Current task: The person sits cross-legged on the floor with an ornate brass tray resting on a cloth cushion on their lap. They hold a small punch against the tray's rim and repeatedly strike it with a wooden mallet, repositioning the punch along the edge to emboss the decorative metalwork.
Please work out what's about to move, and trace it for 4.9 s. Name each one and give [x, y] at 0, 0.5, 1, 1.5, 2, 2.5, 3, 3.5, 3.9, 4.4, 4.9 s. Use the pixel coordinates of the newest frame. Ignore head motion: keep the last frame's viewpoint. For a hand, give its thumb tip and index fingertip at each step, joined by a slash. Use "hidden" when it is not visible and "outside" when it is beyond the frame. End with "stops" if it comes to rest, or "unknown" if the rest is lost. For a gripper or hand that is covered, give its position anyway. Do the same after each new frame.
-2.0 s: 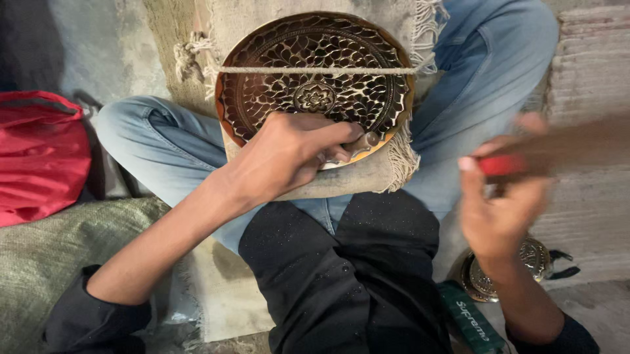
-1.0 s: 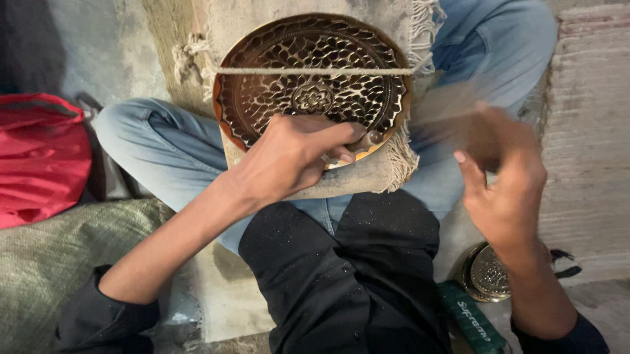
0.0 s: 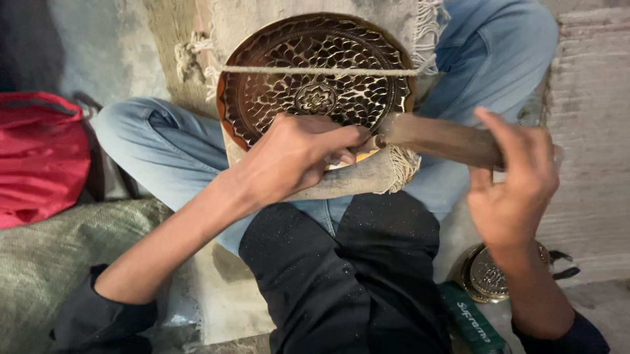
wooden mallet with red tape: [448, 141] [450, 145] [477, 134] [543, 110] [576, 84] [540, 71] [446, 116] [488, 104] [454, 114] [494, 102] [573, 84]
small metal punch: [370, 145] [371, 145] [373, 147] [365, 137] [356, 140] [352, 133] [351, 133] [350, 133] [351, 132] [353, 135] [357, 133]
left hand: [316, 159]/[356, 142] [319, 158]/[361, 136] [319, 160]/[365, 138] [330, 153]/[362, 132] [319, 165]/[350, 132] [316, 165]/[346, 129] [316, 164]/[347, 130] [315, 162]/[344, 132] [312, 166]/[345, 130] stops
right hand: [477, 157]/[485, 119] [471, 169]/[472, 122] [462, 156]/[510, 108] [479, 152]/[527, 114] [508, 145]/[556, 109] [482, 122]/[533, 61] [502, 132]/[485, 89] [477, 134]/[496, 90] [496, 151]/[481, 98] [481, 138]/[500, 92] [478, 130]/[529, 79]

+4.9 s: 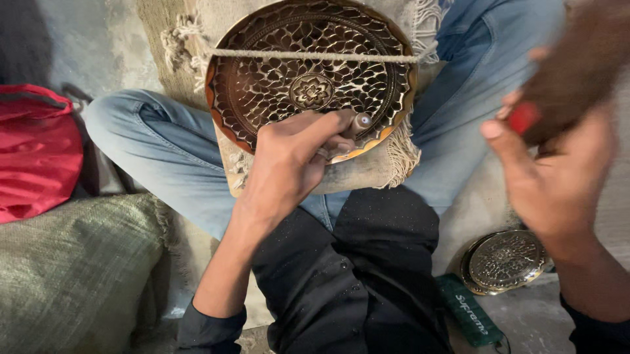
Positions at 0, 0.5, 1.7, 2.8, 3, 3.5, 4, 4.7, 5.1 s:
wooden mallet with red tape: [576, 74] [579, 118] [451, 121] [451, 135] [448, 137] [570, 135] [590, 93] [454, 112] [456, 111]
small metal punch: [356, 125] [363, 132] [362, 135] [366, 138] [365, 138] [365, 136] [358, 128] stops
right hand: [479, 121]/[531, 68] [511, 142]/[578, 88] [497, 136]/[486, 89] [496, 149]/[486, 107] [490, 146]/[483, 110] [492, 136]/[571, 86] [521, 143]/[586, 88] [521, 136]/[504, 84] [509, 129]/[496, 78]

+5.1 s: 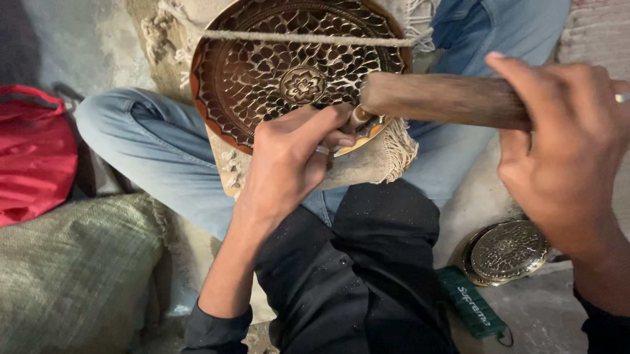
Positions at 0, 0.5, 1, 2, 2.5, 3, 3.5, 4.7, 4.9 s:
wooden mallet with red tape: [458, 99] [462, 102] [501, 94] [527, 92] [529, 83] [473, 97] [520, 94] [583, 106] [578, 111]
small metal punch: [356, 118] [357, 119] [362, 121] [357, 125] [365, 121] [366, 122] [363, 124] [372, 122] [369, 122]
left hand: [318, 151]/[348, 118] [318, 150]/[348, 115] [318, 150]/[352, 116] [318, 147]/[350, 113] [322, 150]/[356, 115] [321, 149]/[354, 115] [319, 151]/[353, 115] [327, 146]/[363, 111] [324, 146]/[359, 109]
right hand: [512, 116]/[499, 65] [509, 141]/[496, 86] [514, 140]/[499, 82] [500, 127]/[552, 74] [501, 117]/[568, 61] [507, 133]/[510, 86] [516, 137]/[499, 83] [500, 137]/[561, 88] [502, 132]/[532, 117]

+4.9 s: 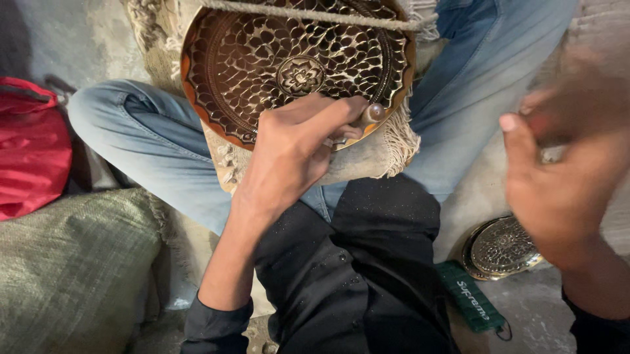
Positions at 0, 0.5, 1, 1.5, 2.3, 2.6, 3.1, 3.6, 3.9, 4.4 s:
wooden mallet with red tape: [581, 103] [595, 73] [467, 90] [557, 69] [457, 107] [510, 90] [589, 89] [576, 68] [455, 100] [596, 79]
small metal punch: [369, 115] [365, 115] [354, 111] [359, 109] [358, 115] [364, 114] [366, 116] [356, 117] [351, 119] [367, 115]
right hand: [503, 125]/[533, 110] [526, 128]/[553, 110] [515, 118]/[557, 70] [501, 115]/[534, 70] [517, 137]/[508, 80] [528, 126]/[514, 80] [517, 125]/[554, 81] [514, 129]/[543, 106] [509, 108]/[521, 68] [528, 128]/[554, 102]

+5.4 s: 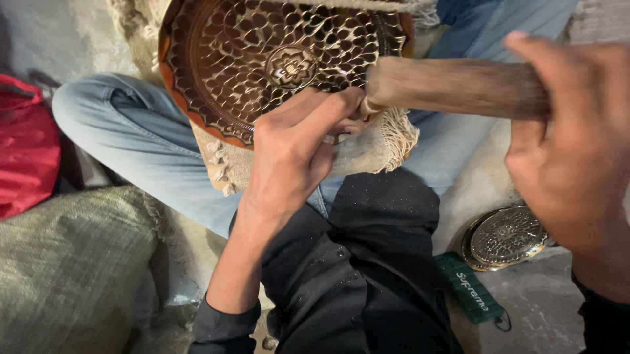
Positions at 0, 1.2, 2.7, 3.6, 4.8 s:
wooden mallet with red tape: [468, 88] [562, 71] [523, 48] [515, 54] [594, 55]
small metal punch: [365, 107] [374, 111] [354, 98] [357, 100] [362, 104]
left hand: [325, 137]/[357, 99] [323, 137]/[359, 101] [319, 131]/[346, 88] [323, 134]/[346, 92] [322, 135]/[351, 96]
right hand: [523, 104]/[536, 65] [513, 111]/[561, 74] [550, 84]/[553, 41] [521, 89]/[519, 28] [527, 114]/[557, 91]

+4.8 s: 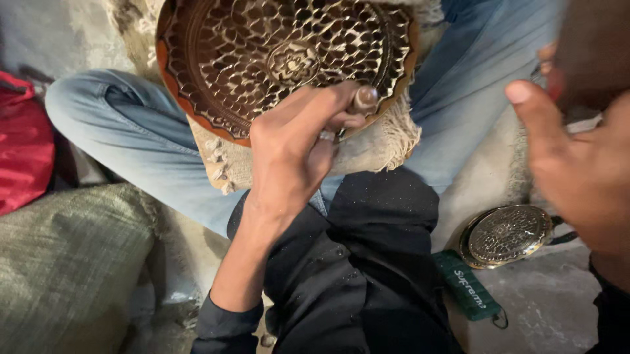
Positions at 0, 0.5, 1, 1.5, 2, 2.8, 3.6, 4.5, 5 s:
wooden mallet with red tape: [594, 54] [477, 74] [588, 64] [579, 82] [520, 50] [563, 56] [472, 84] [597, 64] [479, 73]
small metal punch: [362, 101] [360, 104] [340, 102] [375, 104] [371, 98] [369, 100] [370, 106] [376, 107] [365, 104]
left hand: [321, 132]/[352, 93] [327, 130]/[351, 91] [325, 119]/[346, 88] [329, 128]/[365, 97] [326, 132]/[362, 90] [323, 136]/[360, 90] [321, 137]/[357, 100] [331, 127]/[366, 97] [326, 133]/[361, 95]
right hand: [526, 113]/[556, 90] [533, 89]/[542, 48] [522, 97]/[569, 62] [554, 104]/[583, 67] [545, 93]/[556, 44] [509, 81]/[547, 21] [523, 114]/[521, 62] [538, 101]/[558, 79] [540, 109]/[552, 71]

